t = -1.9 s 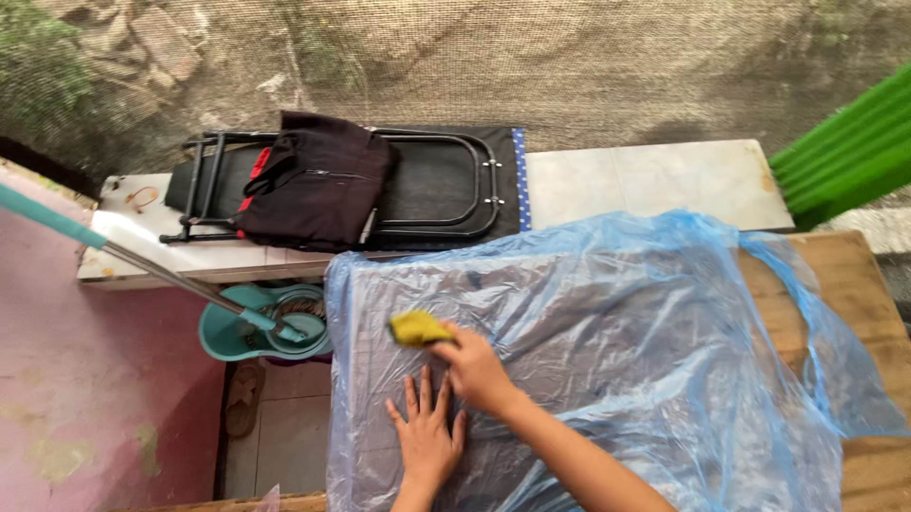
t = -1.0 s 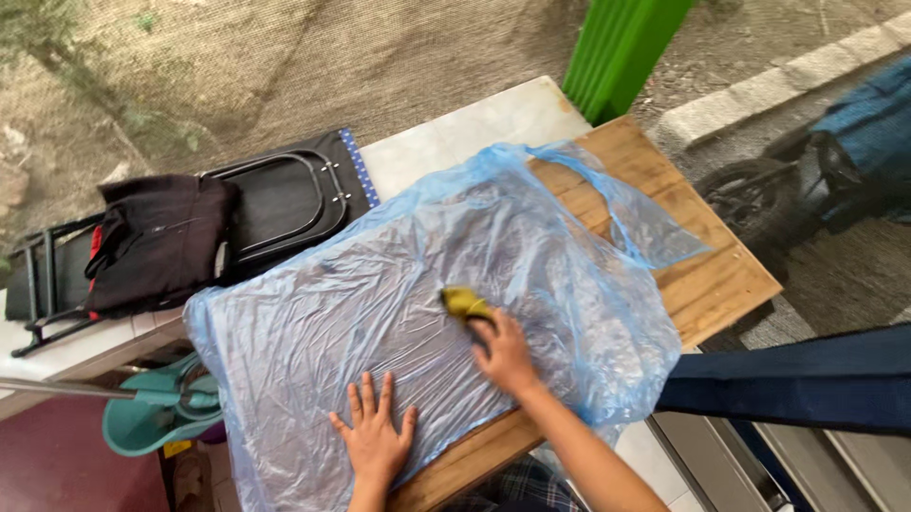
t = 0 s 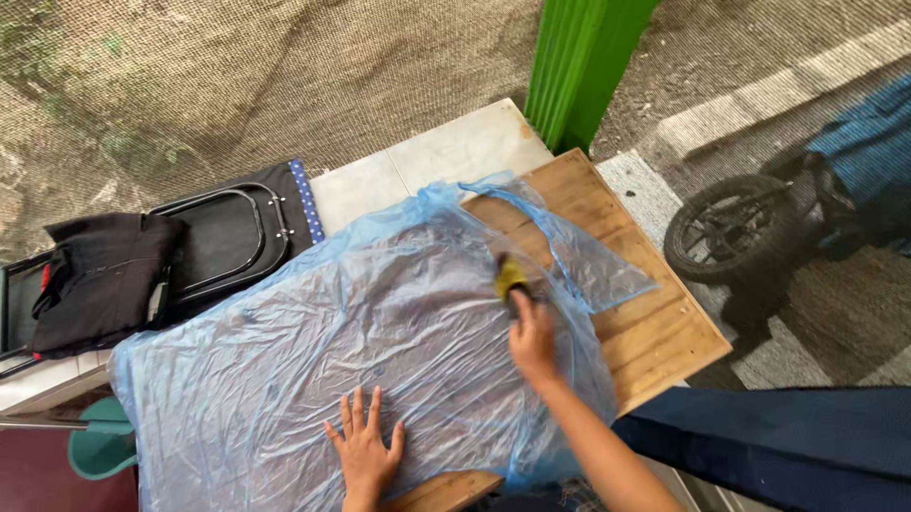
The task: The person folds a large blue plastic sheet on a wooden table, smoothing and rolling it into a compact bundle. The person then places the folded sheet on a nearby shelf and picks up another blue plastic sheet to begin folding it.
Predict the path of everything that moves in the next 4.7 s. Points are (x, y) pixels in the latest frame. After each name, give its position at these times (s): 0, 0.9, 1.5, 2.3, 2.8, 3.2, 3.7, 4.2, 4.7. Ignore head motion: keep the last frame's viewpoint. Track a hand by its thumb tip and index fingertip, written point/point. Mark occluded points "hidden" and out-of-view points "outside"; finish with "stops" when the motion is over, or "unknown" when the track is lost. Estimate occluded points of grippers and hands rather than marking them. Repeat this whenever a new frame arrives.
translucent blue plastic sheet: (370, 356) (369, 361) (355, 350) (352, 362) (345, 360) (354, 349) (339, 337) stops
yellow and black wiping cloth: (512, 284) (353, 315) (504, 220) (630, 304) (602, 361) (609, 300) (516, 305) (532, 283) (453, 369)
left hand: (401, 423)/(375, 388) (378, 365)/(355, 344) (373, 367)/(347, 343) (420, 425)/(407, 417) (462, 424)/(459, 424) (431, 386)/(417, 376) (437, 360)/(435, 363) (411, 334)/(411, 347) (443, 382)/(437, 383)
right hand: (517, 322)/(517, 291) (389, 341)/(366, 321) (509, 251)/(504, 223) (630, 319)/(642, 292) (607, 374)/(599, 357) (612, 313)/(611, 295) (509, 331)/(537, 290) (551, 304)/(552, 279) (483, 395)/(454, 378)

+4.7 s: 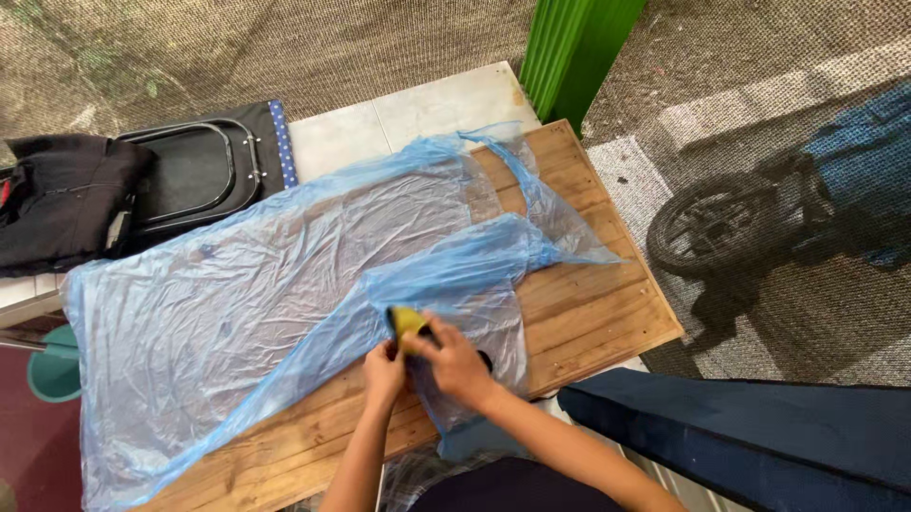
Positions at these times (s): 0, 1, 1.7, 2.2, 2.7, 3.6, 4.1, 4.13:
translucent blue plastic sheet: (306, 284) (304, 300) (306, 293) (304, 294) (300, 291) (315, 313) (327, 355) (329, 357)
yellow and black wiping cloth: (410, 327) (480, 306) (530, 295) (530, 289) (587, 313) stops
left hand: (404, 342)/(399, 343) (411, 354)/(410, 354) (424, 377)/(411, 361) (426, 380)/(412, 362) (411, 374)/(415, 372) (436, 432)/(446, 419) (431, 430)/(430, 406) (429, 429)/(429, 408)
right hand: (437, 356)/(409, 336) (497, 326)/(475, 306) (534, 319)/(529, 292) (539, 315)/(530, 292) (525, 365)/(503, 342) (524, 425)/(497, 414) (627, 511)/(599, 493) (629, 509)/(603, 491)

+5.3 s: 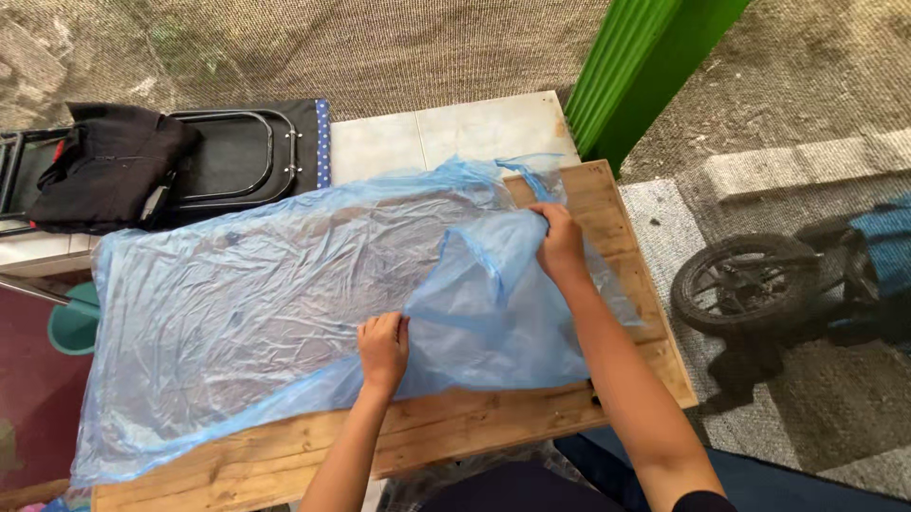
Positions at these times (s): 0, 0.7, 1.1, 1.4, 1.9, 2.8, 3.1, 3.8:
translucent blue plastic sheet: (349, 299) (340, 285) (347, 283) (344, 288) (365, 293) (369, 289) (361, 281) (346, 282)
left hand: (407, 319)/(402, 319) (401, 286)/(388, 269) (435, 326)/(423, 291) (437, 330)/(421, 290) (316, 374)/(303, 350) (155, 412)/(161, 399) (149, 326)/(155, 318) (138, 339)/(143, 348)
right hand: (542, 225)/(531, 209) (581, 252)/(574, 250) (537, 296)/(542, 294) (568, 312)/(582, 312) (516, 289)/(519, 285) (384, 302)/(385, 297) (383, 260)/(385, 257) (259, 346)/(253, 328)

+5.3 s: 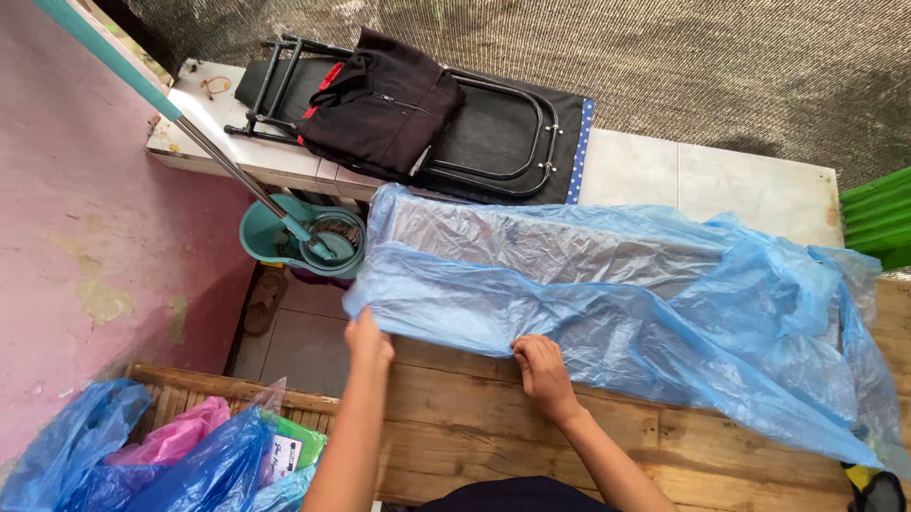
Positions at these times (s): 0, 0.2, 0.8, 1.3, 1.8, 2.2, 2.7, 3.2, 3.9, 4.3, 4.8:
translucent blue plastic sheet: (612, 306) (604, 305) (591, 314) (611, 314) (602, 302) (596, 299) (592, 304) (591, 306) (585, 294) (605, 303) (594, 300)
left hand: (367, 302)/(372, 302) (326, 307)/(340, 299) (409, 328)/(379, 305) (428, 339)/(396, 314) (478, 358)/(465, 320) (517, 353)/(509, 315) (573, 356)/(567, 318) (598, 369)/(598, 331) (639, 376)/(643, 335) (639, 374)/(645, 335) (632, 365)/(632, 326)
right hand: (517, 355)/(517, 350) (517, 355)/(516, 352) (459, 366)/(456, 343) (462, 302)/(453, 273) (523, 361)/(512, 330) (556, 333)/(554, 308) (675, 304)/(671, 284) (686, 275)/(688, 244) (787, 366)/(789, 363) (781, 375)/(793, 363) (756, 366)/(761, 352)

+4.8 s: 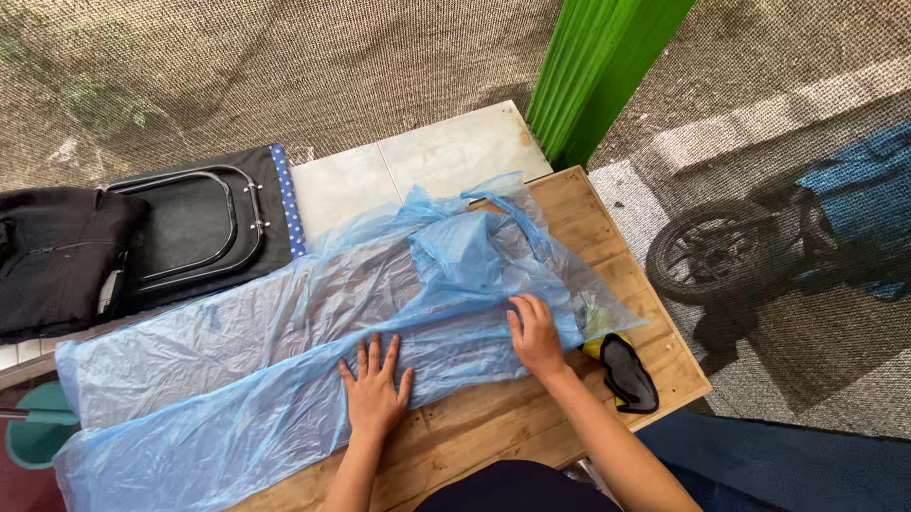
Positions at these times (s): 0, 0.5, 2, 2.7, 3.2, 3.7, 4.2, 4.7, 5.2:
left hand: (410, 369)/(393, 335) (444, 353)/(437, 320) (448, 339)/(421, 303) (439, 330)/(424, 294) (437, 332)/(417, 298) (480, 420)/(502, 405) (484, 336)/(485, 342) (446, 306)/(442, 312) (450, 336)/(432, 312)
right hand: (504, 314)/(506, 299) (483, 232)/(488, 209) (532, 258)/(524, 252) (434, 327)/(431, 295) (534, 270)/(539, 250) (546, 303)/(543, 299) (543, 300)/(531, 299) (520, 294)/(521, 296) (535, 289)/(543, 277)

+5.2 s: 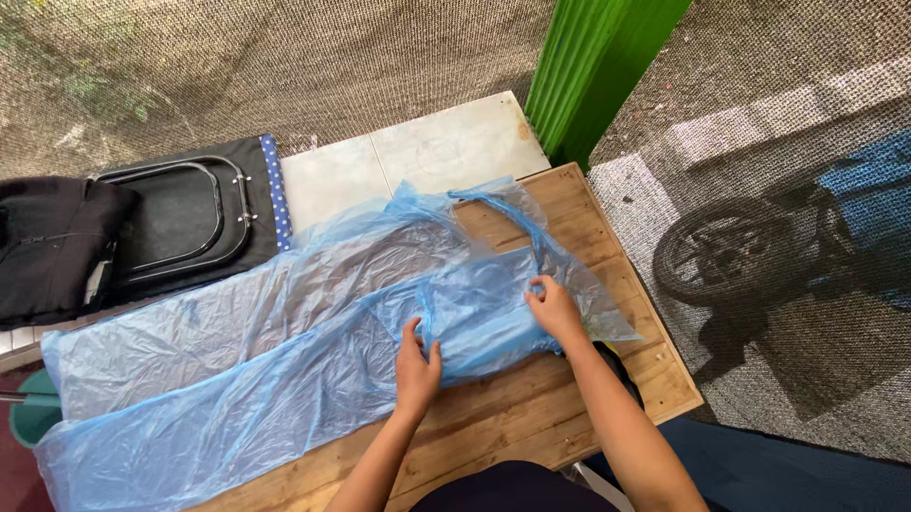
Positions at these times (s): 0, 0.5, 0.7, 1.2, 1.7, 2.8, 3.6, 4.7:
translucent blue plastic sheet: (327, 327) (329, 328) (330, 323) (352, 328) (352, 330) (347, 320) (347, 332) (341, 354)
left hand: (435, 340)/(416, 315) (452, 345)/(433, 306) (444, 341)/(427, 303) (327, 263)/(311, 246) (317, 245)/(308, 237) (342, 258)/(323, 226) (321, 359)/(315, 347) (352, 381)/(333, 343)
right hand: (526, 293)/(534, 280) (453, 325)/(456, 290) (464, 310)/(468, 281) (433, 195)/(441, 188) (420, 198)/(419, 186) (458, 169)/(449, 157) (525, 269)/(521, 266) (531, 385)/(514, 383)

